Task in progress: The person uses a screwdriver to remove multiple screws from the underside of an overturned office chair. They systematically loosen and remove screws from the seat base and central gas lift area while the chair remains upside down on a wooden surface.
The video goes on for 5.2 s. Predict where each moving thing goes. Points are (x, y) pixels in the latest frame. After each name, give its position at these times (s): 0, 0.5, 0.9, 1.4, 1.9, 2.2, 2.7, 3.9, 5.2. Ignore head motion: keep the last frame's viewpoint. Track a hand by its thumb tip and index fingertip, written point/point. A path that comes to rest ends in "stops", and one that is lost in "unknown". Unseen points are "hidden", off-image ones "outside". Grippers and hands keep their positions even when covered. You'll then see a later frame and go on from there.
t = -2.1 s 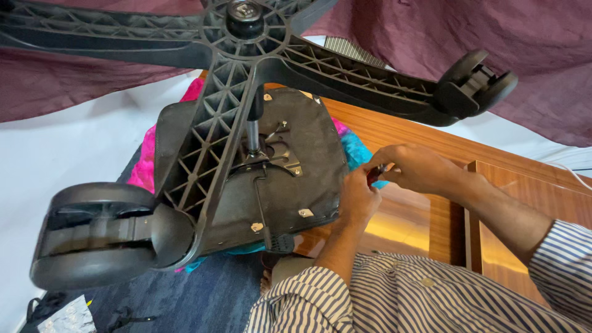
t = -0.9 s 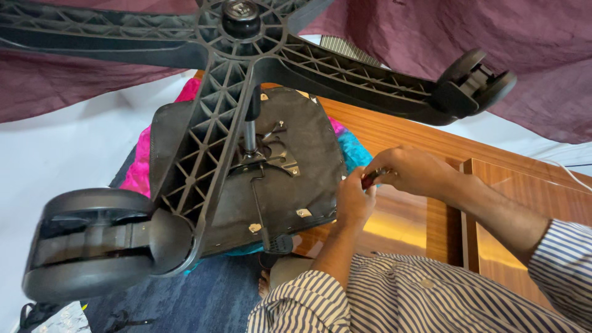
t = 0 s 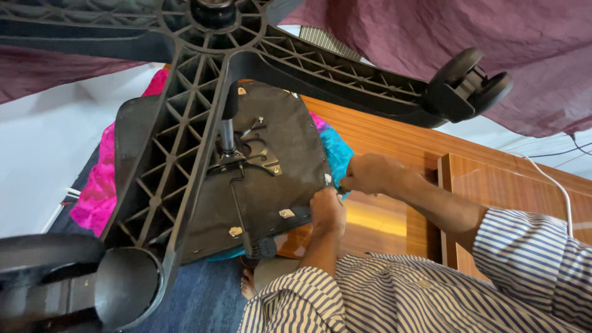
screwdriver with dark red handle: (344, 190) (339, 177) (346, 181) (345, 180) (344, 180) (344, 178) (350, 175) (348, 172) (349, 170)
left hand: (339, 195)/(336, 200) (334, 194)/(332, 199) (336, 195)/(332, 199) (335, 195)/(331, 199) (333, 194)/(331, 197) (338, 190)/(332, 195) (359, 181)/(346, 169) (360, 177)/(348, 166) (362, 174)/(353, 162)
right hand: (344, 184)/(350, 185) (342, 188)/(345, 172) (349, 186)/(348, 178) (349, 181)/(349, 178) (353, 180)/(350, 173) (345, 176)/(348, 165) (355, 176)/(347, 170) (351, 171)/(348, 158) (349, 163)/(356, 157)

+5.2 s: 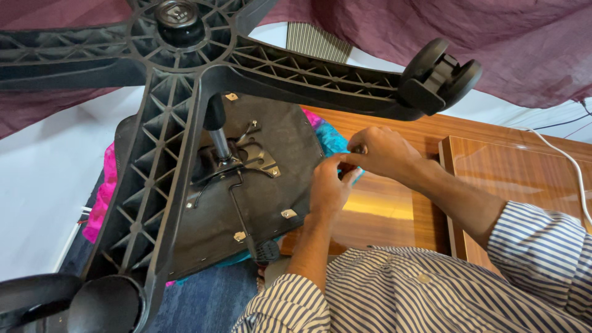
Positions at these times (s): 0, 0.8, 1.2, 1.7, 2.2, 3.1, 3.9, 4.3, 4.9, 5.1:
left hand: (361, 169)/(351, 158) (359, 174)/(340, 165) (360, 172)/(348, 165) (356, 172)/(348, 163) (357, 171)/(352, 161) (356, 174)/(352, 156) (354, 173)/(347, 158) (357, 173)/(349, 152) (359, 171)/(349, 157) (353, 168)/(346, 157)
right hand: (346, 160)/(354, 152) (348, 163)/(347, 152) (349, 163)/(349, 158) (348, 161)/(355, 156) (346, 162)/(360, 151) (345, 172)/(342, 160) (353, 165)/(350, 155) (344, 162)/(347, 153) (351, 167)/(345, 158) (339, 157)/(358, 165)

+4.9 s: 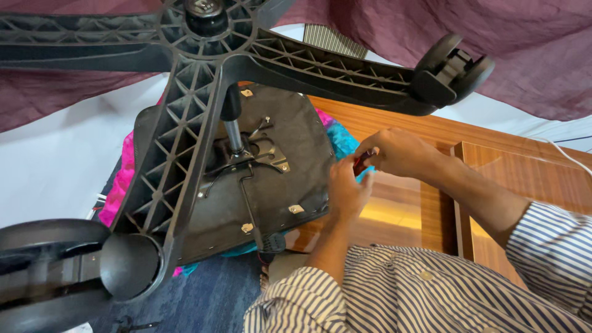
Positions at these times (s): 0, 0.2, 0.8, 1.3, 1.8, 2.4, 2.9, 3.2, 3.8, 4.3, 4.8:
left hand: (370, 170)/(360, 156) (364, 167)/(357, 156) (362, 174)/(353, 164) (363, 173)/(354, 163) (361, 172)/(353, 159) (360, 172)/(353, 163) (355, 169)/(351, 157) (361, 174)/(346, 159) (369, 174)/(356, 169) (365, 167)/(357, 164) (364, 169)/(357, 155)
right hand: (362, 164)/(356, 156) (351, 155)/(369, 164) (360, 173)/(351, 169) (359, 167)/(349, 160) (358, 165)/(350, 156) (355, 162)/(350, 154) (355, 156)/(355, 149) (363, 165)/(352, 160) (355, 160)/(369, 165) (360, 165)/(367, 152) (358, 162)/(362, 151)

